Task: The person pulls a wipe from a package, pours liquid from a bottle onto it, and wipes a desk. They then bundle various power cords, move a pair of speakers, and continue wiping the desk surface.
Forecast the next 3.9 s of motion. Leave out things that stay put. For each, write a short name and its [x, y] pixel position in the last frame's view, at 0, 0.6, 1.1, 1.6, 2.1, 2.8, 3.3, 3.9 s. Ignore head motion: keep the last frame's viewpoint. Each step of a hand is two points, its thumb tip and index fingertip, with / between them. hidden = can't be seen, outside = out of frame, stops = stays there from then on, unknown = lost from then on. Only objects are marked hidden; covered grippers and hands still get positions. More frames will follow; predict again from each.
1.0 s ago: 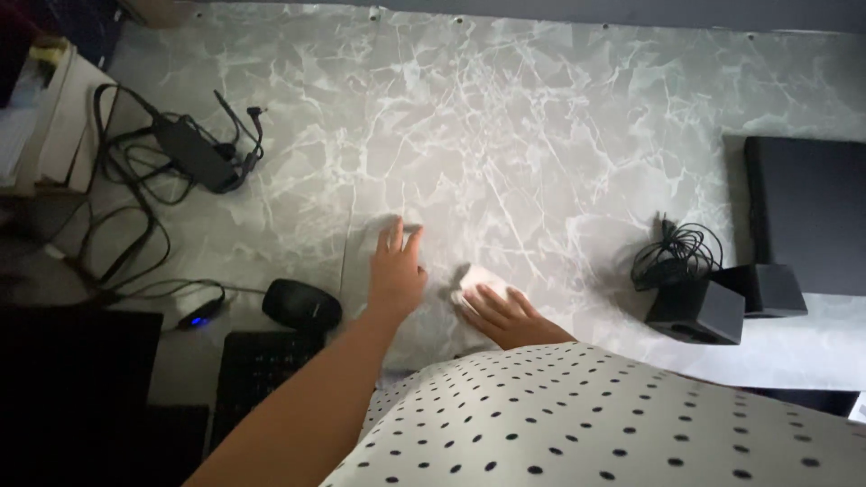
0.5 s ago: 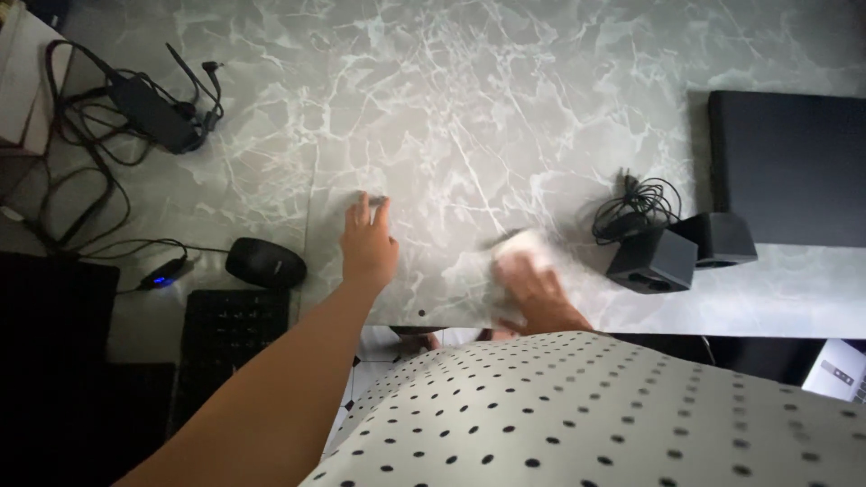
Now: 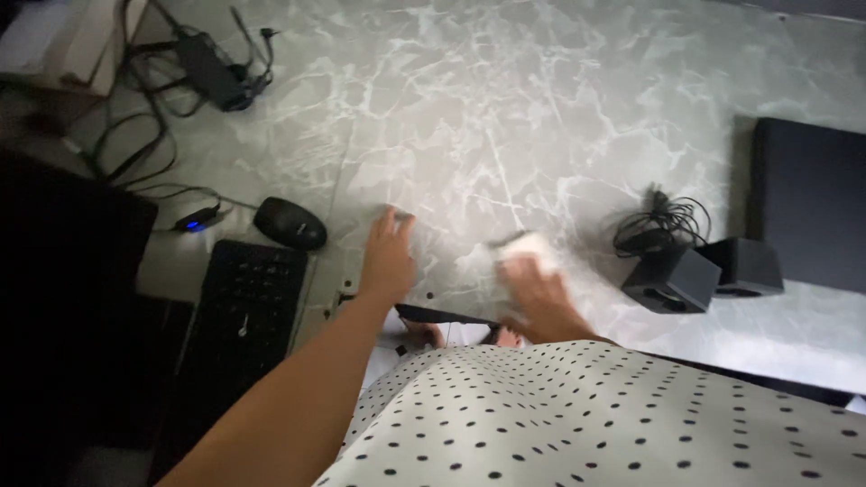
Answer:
folded white wipe: [526, 254] [419, 250] [359, 213] [506, 106] [374, 87] [567, 124] [542, 124] [503, 74]
left hand: [405, 255]/[410, 217] [355, 249]/[362, 236] [331, 192]/[342, 180] [340, 136]/[353, 122] [332, 125]/[340, 93] [372, 121]/[386, 91] [367, 124]/[389, 100] [368, 134]/[383, 104]
right hand: [496, 315]/[500, 263] [435, 315]/[403, 268] [353, 283]/[335, 232] [463, 136]/[485, 103] [355, 130]/[360, 92] [488, 124]/[523, 100] [497, 151]/[524, 119] [474, 117]/[490, 88]

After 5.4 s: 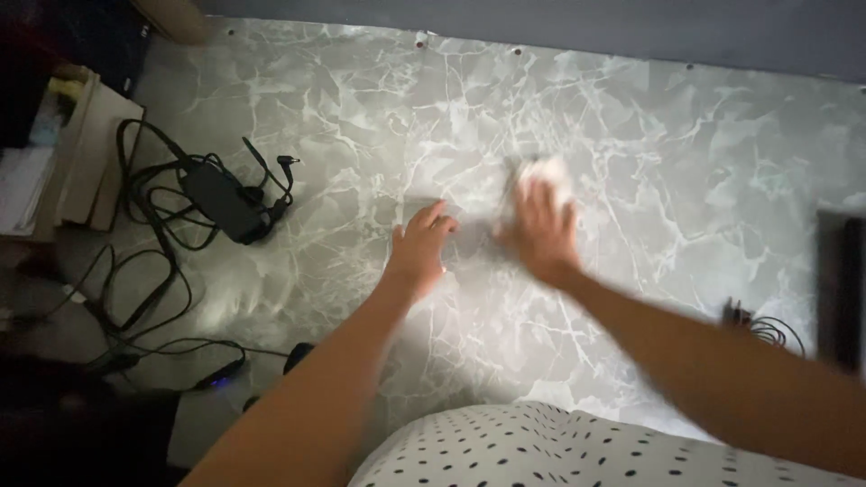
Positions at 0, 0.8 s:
folded white wipe: [543, 181] [606, 345]
left hand: [440, 268]/[454, 233] [476, 367]/[481, 316]
right hand: [495, 230]/[521, 182] [560, 400]/[584, 344]

